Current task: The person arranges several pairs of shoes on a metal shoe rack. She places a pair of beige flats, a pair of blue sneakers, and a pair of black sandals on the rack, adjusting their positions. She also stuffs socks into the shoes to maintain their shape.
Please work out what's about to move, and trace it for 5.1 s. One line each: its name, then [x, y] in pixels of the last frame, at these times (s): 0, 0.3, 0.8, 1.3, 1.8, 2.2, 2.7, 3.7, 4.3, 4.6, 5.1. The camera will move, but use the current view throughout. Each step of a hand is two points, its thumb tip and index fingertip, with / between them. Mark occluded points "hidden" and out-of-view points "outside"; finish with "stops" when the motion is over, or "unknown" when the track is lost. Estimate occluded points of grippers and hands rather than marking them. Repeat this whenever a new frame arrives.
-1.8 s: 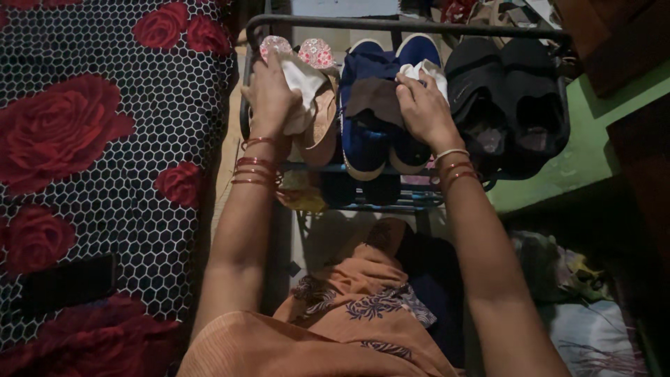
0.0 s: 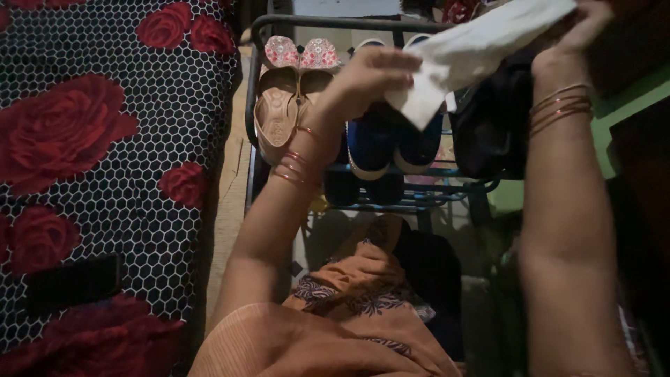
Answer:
white socks: [476, 50] [444, 69] [414, 77] [412, 90] [412, 76] [412, 77] [430, 53] [442, 65] stops
left hand: [406, 77]/[419, 59] [395, 76]/[409, 73] [399, 65]/[404, 81] [390, 76]/[394, 82] [385, 75]/[398, 69] [380, 70]/[392, 64] [382, 73]/[392, 72] [383, 91]/[380, 77] [386, 90]/[381, 79] [394, 91]/[390, 82] [395, 95]/[393, 87]

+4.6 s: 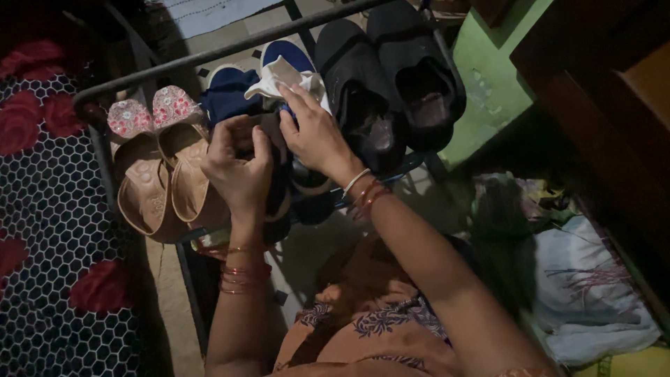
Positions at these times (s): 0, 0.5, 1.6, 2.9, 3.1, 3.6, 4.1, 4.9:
left hand: [256, 126]/[247, 118] [257, 130]/[251, 123] [262, 135]/[257, 131] [261, 139]/[256, 135] stops

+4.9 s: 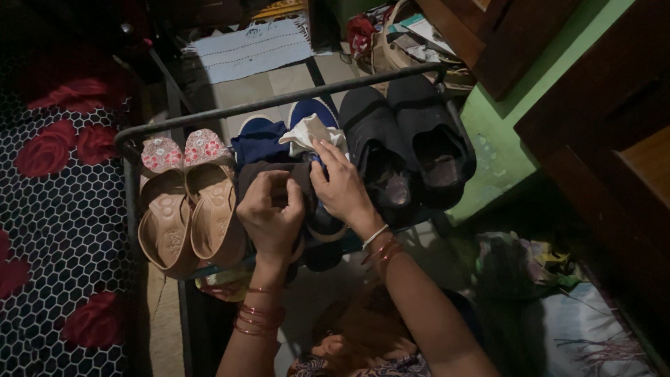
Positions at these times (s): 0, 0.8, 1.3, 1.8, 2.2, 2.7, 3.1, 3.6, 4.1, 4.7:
white socks: [312, 135] [312, 135] [312, 135] [322, 134] [327, 130] [309, 161] [307, 159] [294, 147] [274, 158] [65, 191]
dark brown socks: [275, 171] [275, 171] [275, 171] [275, 171] [275, 171] [275, 171] [275, 171] [286, 191] [295, 209] [151, 211]
left hand: [290, 177]/[286, 175] [289, 177]/[285, 175] [308, 170]/[298, 157] [338, 178]/[334, 144] [312, 145]/[311, 135] [260, 153]/[263, 149] [280, 163]/[266, 161] [297, 162]/[273, 128] [287, 157]/[284, 141] [94, 203]/[80, 194]
right hand: [314, 163]/[315, 139] [312, 161]/[313, 136] [389, 149]/[404, 129] [405, 162]/[419, 152] [406, 161]/[419, 155] [403, 159]/[419, 154] [346, 216]/[355, 152] [313, 154]/[308, 141] [315, 155]/[307, 99] [292, 157]/[283, 146]

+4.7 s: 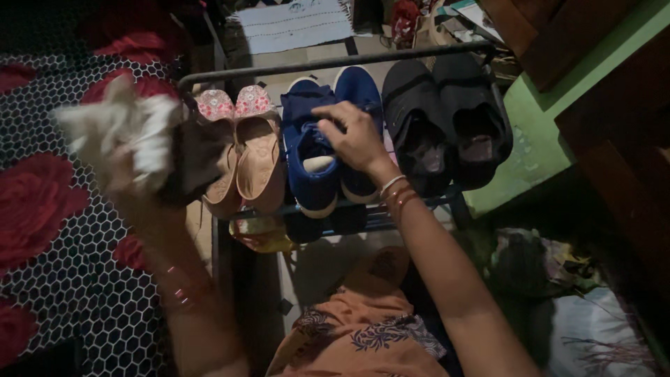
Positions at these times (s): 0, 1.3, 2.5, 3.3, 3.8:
white socks: [124, 131] [52, 278] stops
dark brown socks: [194, 159] [103, 271] stops
beige flat with pink embroidered toe: [219, 147] [219, 147] [157, 193] [108, 215] [62, 202]
beige flat with pink embroidered toe: [258, 149] [258, 149] [219, 178] [140, 185] [96, 175]
left hand: [142, 150]/[130, 141] [189, 213]/[159, 189] [209, 255]/[194, 234] [145, 231]/[140, 236] [95, 207]/[92, 213]
right hand: [325, 125]/[318, 114] [261, 183]/[255, 156] [240, 250]/[225, 240] [189, 266]/[168, 249] [273, 299]/[265, 284]

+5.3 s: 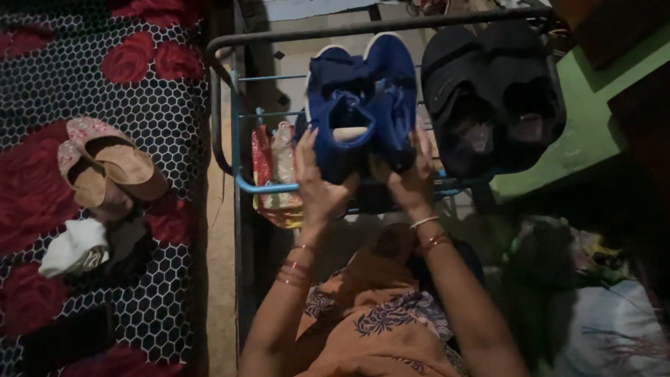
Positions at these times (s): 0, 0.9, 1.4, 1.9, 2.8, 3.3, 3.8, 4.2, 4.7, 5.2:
blue sneaker: [339, 115] [251, 138] [259, 137] stops
blue sneaker: [392, 102] [304, 116] stops
black slip-on shoe: [461, 103] [461, 103] [461, 103] [450, 95] [364, 120] [365, 110] stops
black slip-on shoe: [524, 96] [524, 96] [524, 96] [510, 85] [415, 99] [416, 92] stops
navy flip-flop with grey strap: hidden [362, 147] [362, 147] [362, 147] hidden hidden hidden hidden [378, 192] [379, 197]
left hand: [360, 171]/[315, 127] [298, 187]/[239, 168] [369, 229]/[355, 210] [466, 168]/[440, 124] [383, 184]/[354, 142] [342, 217]/[322, 188] [345, 209]/[316, 180] [344, 209]/[314, 182] [356, 213]/[319, 184] [346, 233]/[311, 198]
right hand: [373, 159]/[404, 124] [301, 180]/[320, 137] [465, 155]/[474, 141] [493, 137]/[520, 128] [410, 154]/[433, 131] [391, 200]/[401, 184] [357, 195]/[368, 184] [355, 201]/[367, 186] [363, 198]/[381, 184] [380, 193]/[390, 188]

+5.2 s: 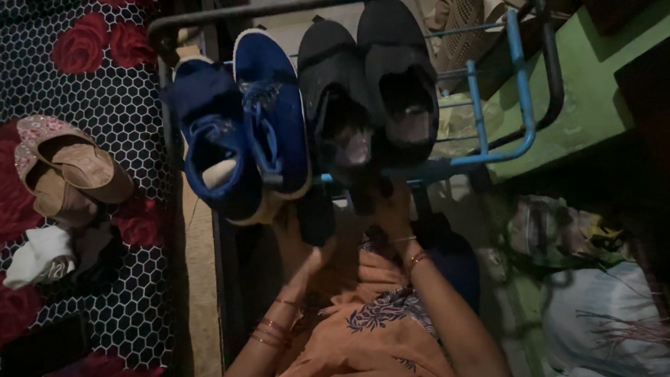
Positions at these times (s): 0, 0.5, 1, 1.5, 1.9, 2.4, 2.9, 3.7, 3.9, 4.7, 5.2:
black slip-on shoe: [399, 82] [399, 82] [399, 82] [399, 82] [399, 82] [399, 82] [417, 86] [409, 81] stops
navy flip-flop with grey strap: [316, 213] [347, 248] [509, 224] [470, 74] [495, 76] [496, 74] [485, 86] stops
navy flip-flop with grey strap: [371, 193] [427, 242] [557, 285] [517, 117] [531, 85] stops
left hand: [334, 234]/[295, 199] [365, 300]/[330, 251] [454, 345]/[441, 247] [486, 165]/[445, 95] [509, 173]/[471, 110] [500, 177]/[446, 130] [433, 143]/[442, 115] [395, 113]/[398, 76] [377, 110]/[362, 69] [376, 118]/[361, 71] [372, 117]/[359, 72]
right hand: [372, 187]/[382, 181] [440, 261]/[450, 235] [572, 312]/[592, 279] [531, 146]/[547, 118] [531, 116]/[541, 91] [526, 115]/[537, 97] [494, 109]/[517, 70] [425, 87]/[455, 38] [382, 91]/[402, 49] [381, 97]/[398, 59] [382, 97]/[398, 60]

